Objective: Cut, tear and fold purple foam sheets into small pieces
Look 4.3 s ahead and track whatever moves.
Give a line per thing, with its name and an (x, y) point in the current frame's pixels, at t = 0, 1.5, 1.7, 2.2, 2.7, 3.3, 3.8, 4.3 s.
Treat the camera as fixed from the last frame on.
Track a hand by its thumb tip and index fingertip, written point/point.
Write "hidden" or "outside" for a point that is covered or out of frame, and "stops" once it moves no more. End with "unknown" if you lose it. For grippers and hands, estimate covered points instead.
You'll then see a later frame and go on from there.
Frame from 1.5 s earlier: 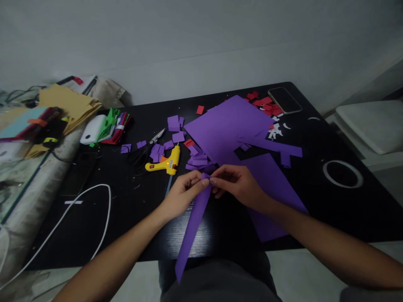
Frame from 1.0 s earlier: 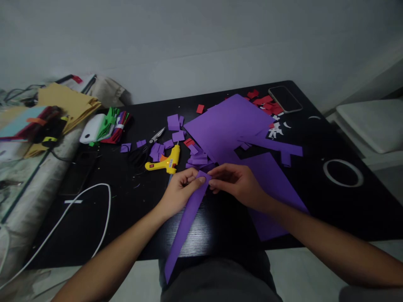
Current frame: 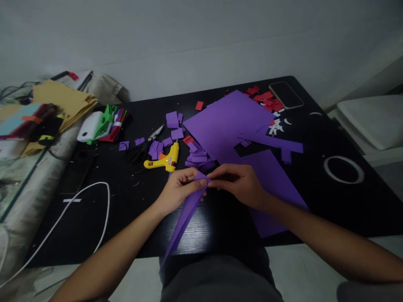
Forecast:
right hand: (207, 185)/(208, 177) (207, 183)/(208, 179) (207, 183)/(209, 180) (208, 185)/(208, 182) (207, 183)/(208, 180) (208, 182)/(211, 184) (210, 178)/(213, 182) (212, 176)/(215, 179)

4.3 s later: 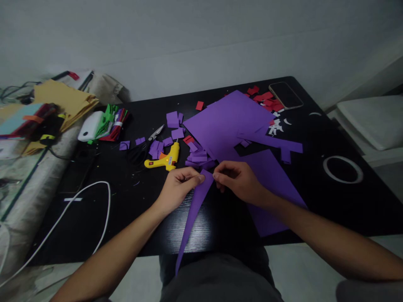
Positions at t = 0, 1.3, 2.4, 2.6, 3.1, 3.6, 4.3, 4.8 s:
folded purple foam strip: (193, 214) (218, 214) (224, 218) (225, 219) (229, 218) (232, 218) stops
left hand: (207, 176)/(199, 186) (204, 185)/(197, 188) (211, 188)/(203, 195) (207, 186)/(206, 178) (205, 189)/(207, 181) stops
right hand: (212, 175)/(215, 179) (208, 180)/(204, 172) (207, 182)/(208, 176) stops

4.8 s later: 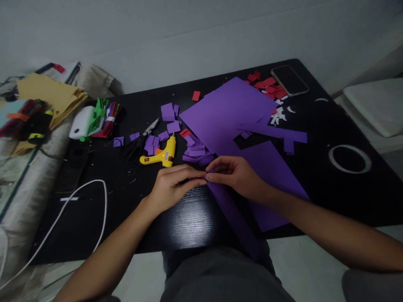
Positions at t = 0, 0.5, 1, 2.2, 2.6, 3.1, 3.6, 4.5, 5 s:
folded purple foam strip: (232, 213) (232, 213) (230, 212) (228, 206) (228, 202) (227, 199) (206, 182) (177, 163) (198, 175)
left hand: (205, 184)/(209, 176) (205, 184)/(208, 177) (201, 179)/(203, 170) (199, 172)/(196, 180) (197, 170)/(194, 177) (199, 170)/(197, 174) (179, 154)/(178, 161) (172, 152)/(167, 163) (202, 169)/(193, 183)
right hand: (205, 180)/(206, 172) (205, 179)/(207, 171) (205, 179)/(207, 171) (205, 167)/(203, 180) (204, 171)/(204, 179) (202, 177)/(204, 184) (202, 176)/(203, 186) (203, 172)/(205, 184) (202, 179)/(203, 187)

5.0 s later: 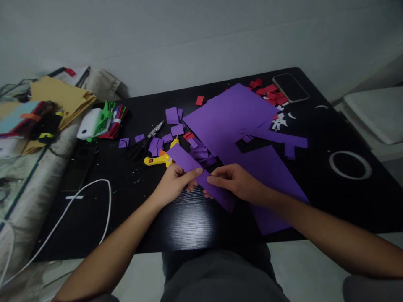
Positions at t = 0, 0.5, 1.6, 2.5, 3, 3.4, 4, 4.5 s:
folded purple foam strip: (201, 176) (203, 177) (214, 191) (216, 188) (219, 209) (221, 201) (216, 196) (224, 179)
left hand: (205, 171)/(196, 184) (202, 174)/(192, 176) (210, 174)/(201, 180) (199, 162)/(194, 169) (214, 185)/(206, 189) (214, 189)/(211, 191) (218, 183)/(210, 189) (215, 197)/(212, 199)
right hand: (205, 180)/(206, 188) (208, 170)/(200, 191) (203, 187)/(201, 190) (204, 180)/(202, 184) (207, 173)/(213, 175) (214, 158)/(226, 166) (214, 160)/(225, 168) (227, 144)/(236, 150)

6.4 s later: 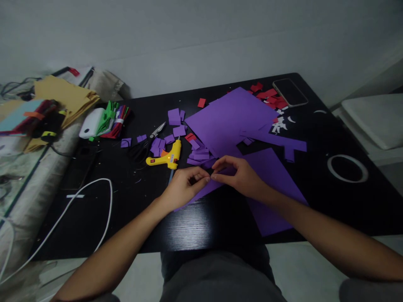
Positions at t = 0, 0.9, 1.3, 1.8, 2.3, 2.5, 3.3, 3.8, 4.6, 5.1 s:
folded purple foam strip: (207, 189) (202, 198) (200, 201) (193, 196) (191, 196) (191, 196) (190, 200) (207, 171) (201, 157) (203, 173)
left hand: (210, 178)/(209, 181) (210, 185)/(209, 188) (209, 191)/(210, 194) (199, 188)/(200, 191) (197, 187)/(198, 189) (195, 188)/(197, 190) (203, 186)/(203, 189) (191, 173)/(189, 176) (168, 153)/(168, 159) (173, 158)/(172, 164)
right hand: (212, 176)/(213, 170) (211, 183)/(211, 173) (213, 190)/(212, 180) (219, 183)/(217, 174) (217, 181)/(216, 174) (217, 184)/(216, 174) (206, 186)/(210, 186) (229, 153)/(230, 154) (230, 149)/(232, 148) (218, 177)/(216, 173)

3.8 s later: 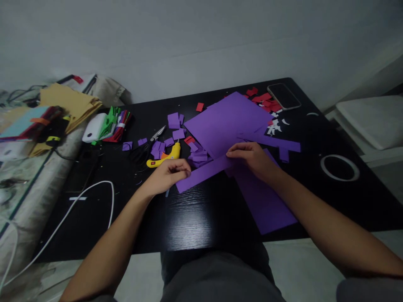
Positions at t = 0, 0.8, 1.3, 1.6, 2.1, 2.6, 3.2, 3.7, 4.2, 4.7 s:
folded purple foam strip: (205, 172) (199, 158) (201, 173) (201, 171) (202, 167) (208, 180) (207, 185) (195, 174) (181, 166) (188, 170)
left hand: (190, 174)/(188, 177) (168, 155)/(167, 161) (172, 160)/(171, 166) (172, 156)/(171, 164) (180, 157)/(181, 150) (195, 166)/(192, 164) (206, 173)/(200, 178) (193, 162)/(189, 170) (175, 153)/(173, 159) (181, 155)/(178, 162)
right hand: (226, 154)/(227, 155) (227, 151)/(228, 149) (215, 177)/(214, 174) (215, 175)/(217, 174) (214, 172)/(217, 171) (208, 175)/(208, 179) (208, 179)/(212, 179) (207, 181)/(211, 182) (209, 183)/(213, 183) (212, 171)/(215, 170)

